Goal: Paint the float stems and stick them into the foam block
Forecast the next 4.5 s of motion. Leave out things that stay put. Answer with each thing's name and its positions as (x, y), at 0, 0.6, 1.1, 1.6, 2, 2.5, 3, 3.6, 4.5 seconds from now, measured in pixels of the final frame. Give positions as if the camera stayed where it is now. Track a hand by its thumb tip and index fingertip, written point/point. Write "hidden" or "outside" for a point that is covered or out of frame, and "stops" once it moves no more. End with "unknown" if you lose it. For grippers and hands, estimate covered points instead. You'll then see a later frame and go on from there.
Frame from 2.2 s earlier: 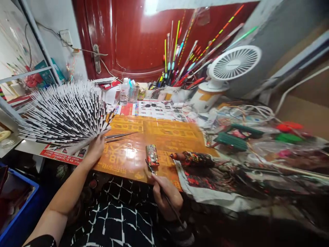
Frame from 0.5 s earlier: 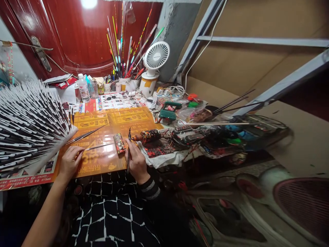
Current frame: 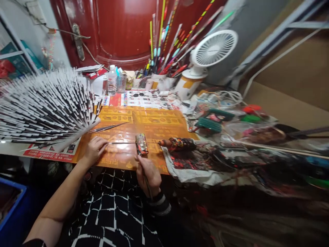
thin dark paintbrush: (145, 178) (118, 172) (118, 171) (127, 173) (146, 178) (144, 177) (144, 176) (153, 180) (150, 174)
thin black and white float stem: (122, 143) (123, 145) (123, 145) (123, 145) (123, 143) (123, 143) (123, 143) (120, 143) (23, 157)
left hand: (108, 144)/(108, 145) (108, 146)/(110, 147) (108, 146)/(110, 147) (108, 146)/(109, 146) (107, 144)/(108, 145) (107, 144)/(108, 145) (107, 144)/(108, 144) (101, 148)/(102, 147) (7, 160)/(18, 154)
right hand: (138, 165)/(139, 156) (117, 169)/(113, 161) (117, 169)/(113, 161) (124, 171)/(121, 164) (141, 166)/(140, 161) (138, 165)/(138, 158) (139, 164)/(139, 156) (144, 171)/(141, 165) (144, 175)/(141, 166)

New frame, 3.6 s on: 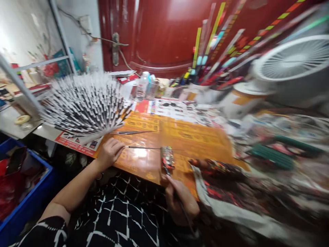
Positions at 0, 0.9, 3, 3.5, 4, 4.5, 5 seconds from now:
thin dark paintbrush: (178, 198) (174, 189) hidden hidden outside (185, 208) (155, 187)
thin black and white float stem: (144, 148) (59, 139) hidden hidden hidden hidden hidden
thin black and white float stem: (130, 133) (130, 133) hidden (147, 140) (142, 146) (145, 146) (148, 148)
thin black and white float stem: (131, 132) (131, 132) hidden (140, 141) stops
left hand: (123, 148)/(124, 148) (49, 138)/(56, 135) unknown
right hand: (166, 184)/(165, 177) (167, 188)/(164, 178) outside outside unknown

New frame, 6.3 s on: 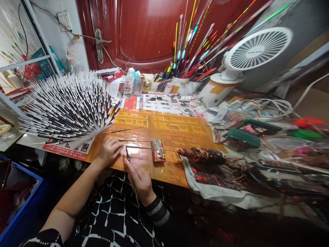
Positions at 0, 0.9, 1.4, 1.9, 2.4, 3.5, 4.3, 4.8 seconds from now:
thin dark paintbrush: (132, 174) (132, 175) (132, 175) (165, 187) (160, 182) (162, 185) (161, 183) (165, 189)
thin black and white float stem: (139, 148) (139, 148) (139, 147) (139, 146) (139, 146) (138, 146) (46, 154) hidden
left hand: (123, 146)/(124, 147) (123, 146)/(124, 147) (123, 146)/(124, 147) (122, 145)/(123, 146) (123, 145)/(124, 145) (121, 146)/(121, 147) (35, 164)/(41, 159) (53, 170)/(61, 165)
right hand: (129, 170)/(127, 162) (129, 171)/(128, 163) (129, 170)/(128, 162) (157, 174)/(159, 167) (155, 171)/(156, 164) (156, 173)/(158, 167) (156, 180)/(155, 175) (157, 178)/(155, 172)

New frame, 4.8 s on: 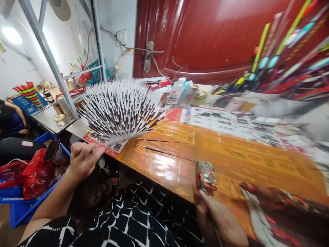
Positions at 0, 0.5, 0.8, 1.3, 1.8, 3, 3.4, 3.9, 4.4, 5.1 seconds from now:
thin dark paintbrush: (211, 216) (219, 221) (224, 219) (227, 184) (230, 186) (166, 184) (165, 184) (208, 208) (204, 205) (204, 204)
thin black and white float stem: (163, 153) (160, 148) (162, 150) (167, 153) (173, 155) (178, 162) (178, 162) (176, 160) stops
left hand: (99, 150)/(106, 148) (140, 141)/(142, 143) (148, 146)/(149, 147) (154, 148)/(155, 148) (159, 149)/(160, 149) (159, 153)/(160, 154) (159, 152)/(160, 154) (159, 151)/(160, 152) stops
right hand: (200, 201)/(200, 191) (204, 199)/(204, 189) (211, 200)/(219, 192) (219, 183)/(232, 169) (222, 186)/(238, 173) (163, 180)/(163, 170) (163, 180)/(163, 170) (199, 195)/(203, 186) (198, 192)/(202, 182) (199, 191)/(204, 181)

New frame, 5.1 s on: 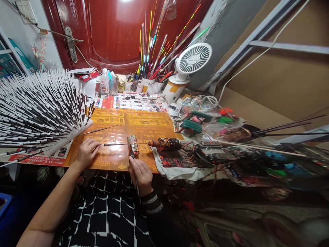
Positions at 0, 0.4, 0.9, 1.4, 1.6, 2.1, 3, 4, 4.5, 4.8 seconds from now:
thin dark paintbrush: (135, 174) (139, 181) (140, 185) (140, 184) (140, 185) (139, 181) (140, 153) (141, 153) (118, 172) (111, 172)
thin black and white float stem: (116, 144) (113, 145) (42, 155) (44, 151) (42, 153) hidden hidden hidden hidden hidden
thin black and white float stem: (98, 130) (98, 130) (98, 130) (98, 130) (98, 130) (101, 132) (112, 142) (114, 142) (116, 145) (116, 146)
left hand: (100, 145)/(101, 146) (96, 149)/(97, 150) (24, 166)/(38, 160) (30, 160)/(40, 157) (32, 164)/(43, 157) (86, 137)/(91, 135) (95, 145)/(97, 144) (98, 144)/(100, 144) (101, 146)/(102, 146) (101, 146)/(103, 147)
right hand: (131, 165)/(131, 157) (133, 170)/(131, 166) (133, 171)/(132, 168) (133, 171)/(131, 167) (133, 170)/(131, 167) (133, 170)/(131, 165) (137, 154)/(139, 143) (138, 154)/(141, 142) (116, 169)/(114, 163) (110, 170)/(106, 163)

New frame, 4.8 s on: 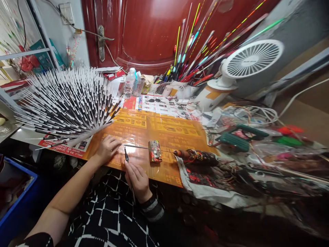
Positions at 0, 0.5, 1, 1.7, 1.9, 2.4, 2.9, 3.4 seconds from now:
thin dark paintbrush: (130, 173) (130, 173) (129, 174) (129, 174) (131, 175) (157, 184) (155, 182) (155, 180)
right hand: (128, 170)/(126, 163) (126, 169)/(124, 161) (126, 169)/(125, 161) (126, 169)/(125, 161) (128, 172)/(127, 163) (152, 172)/(155, 166) (151, 171)/(152, 163) (150, 169)/(154, 162)

